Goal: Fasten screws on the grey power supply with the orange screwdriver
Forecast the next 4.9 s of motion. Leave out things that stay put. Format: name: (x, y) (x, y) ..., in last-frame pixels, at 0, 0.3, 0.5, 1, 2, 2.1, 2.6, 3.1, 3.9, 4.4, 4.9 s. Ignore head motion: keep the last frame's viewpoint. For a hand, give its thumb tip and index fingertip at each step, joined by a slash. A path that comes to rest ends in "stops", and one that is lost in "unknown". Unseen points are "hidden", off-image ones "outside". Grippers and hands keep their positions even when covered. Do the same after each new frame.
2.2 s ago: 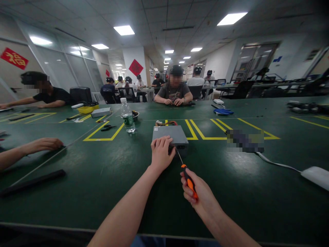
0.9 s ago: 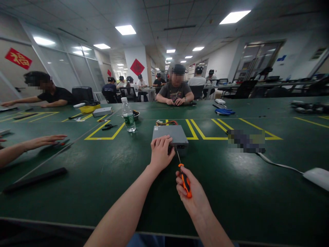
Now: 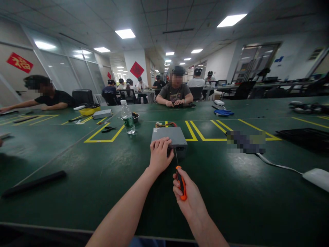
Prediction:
orange and black screwdriver: (180, 178) (178, 177) (179, 177) (179, 177) (179, 178) (179, 178) (179, 177) (182, 179) (198, 177) (198, 173) (196, 174)
right hand: (179, 169)/(178, 172) (179, 169)/(175, 170) (178, 169)/(177, 171) (179, 169)/(177, 171) (179, 170)/(176, 170) (179, 170)/(176, 170) (179, 170)/(176, 170) (183, 171)/(177, 173) (196, 170)/(192, 173) (195, 181)/(196, 171) (201, 191)/(190, 184)

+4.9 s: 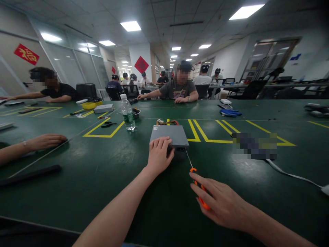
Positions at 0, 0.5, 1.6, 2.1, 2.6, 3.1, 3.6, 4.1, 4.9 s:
right hand: (201, 199)/(189, 190) (198, 191)/(194, 190) (198, 210)/(193, 192) (197, 209)/(192, 193) (199, 206)/(193, 189) (195, 212)/(189, 189) (195, 212)/(190, 189) (198, 209)/(191, 186) (194, 212)/(191, 190)

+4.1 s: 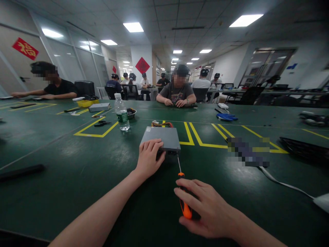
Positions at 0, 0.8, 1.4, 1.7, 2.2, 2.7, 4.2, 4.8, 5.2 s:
orange and black screwdriver: (182, 184) (181, 187) (181, 185) (173, 185) (173, 182) (171, 183) (168, 184) stops
right hand: (182, 220)/(177, 194) (177, 223)/(177, 197) (181, 221)/(181, 199) (177, 221)/(173, 198) (175, 213)/(171, 193) (173, 214)/(169, 195) (170, 214)/(167, 204) (169, 215)/(162, 201) (168, 218)/(163, 200)

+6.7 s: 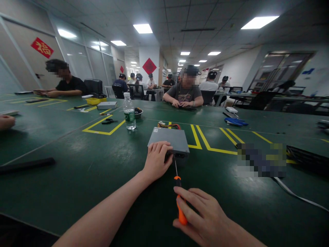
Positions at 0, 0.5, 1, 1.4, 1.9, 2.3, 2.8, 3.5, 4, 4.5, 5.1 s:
orange and black screwdriver: (178, 187) (181, 187) (179, 187) (179, 187) (177, 187) (178, 188) (176, 188) (179, 188) (177, 189) (181, 188) (198, 188)
right hand: (179, 221)/(176, 204) (180, 219)/(178, 204) (179, 221)/(177, 204) (179, 219)/(177, 205) (178, 222)/(174, 203) (178, 223)/(175, 203) (178, 222)/(171, 200) (176, 227)/(176, 204) (176, 223)/(174, 201) (182, 216)/(177, 197) (200, 203)/(192, 197)

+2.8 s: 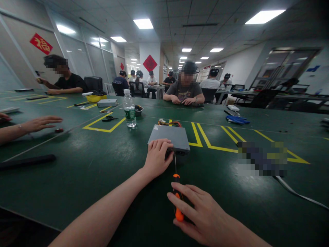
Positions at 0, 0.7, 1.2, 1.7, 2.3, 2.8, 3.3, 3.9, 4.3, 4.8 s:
orange and black screwdriver: (177, 185) (179, 186) (177, 186) (181, 185) (199, 186) (198, 184) (197, 184) (190, 187) stops
right hand: (178, 219)/(171, 197) (177, 223)/(177, 201) (177, 220)/(174, 198) (182, 213)/(177, 194) (200, 201)/(192, 195) (198, 199)/(191, 193) (198, 198)/(191, 192) (187, 218)/(185, 199) (190, 222)/(183, 196) (189, 220)/(181, 198)

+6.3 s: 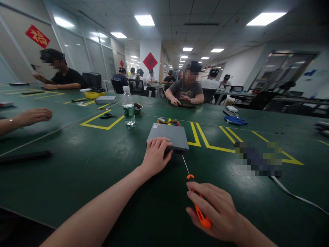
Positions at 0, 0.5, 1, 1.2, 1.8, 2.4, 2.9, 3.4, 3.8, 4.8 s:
orange and black screwdriver: (193, 187) (184, 183) (178, 183) (177, 184) stops
right hand: (191, 207)/(186, 196) (184, 201)/(179, 191) (177, 218)/(170, 192) (174, 220)/(172, 196) (177, 216)/(174, 200) (173, 219)/(168, 200) (175, 217)/(170, 200) (174, 217)/(172, 204) (173, 214)/(169, 202) (168, 218)/(172, 198)

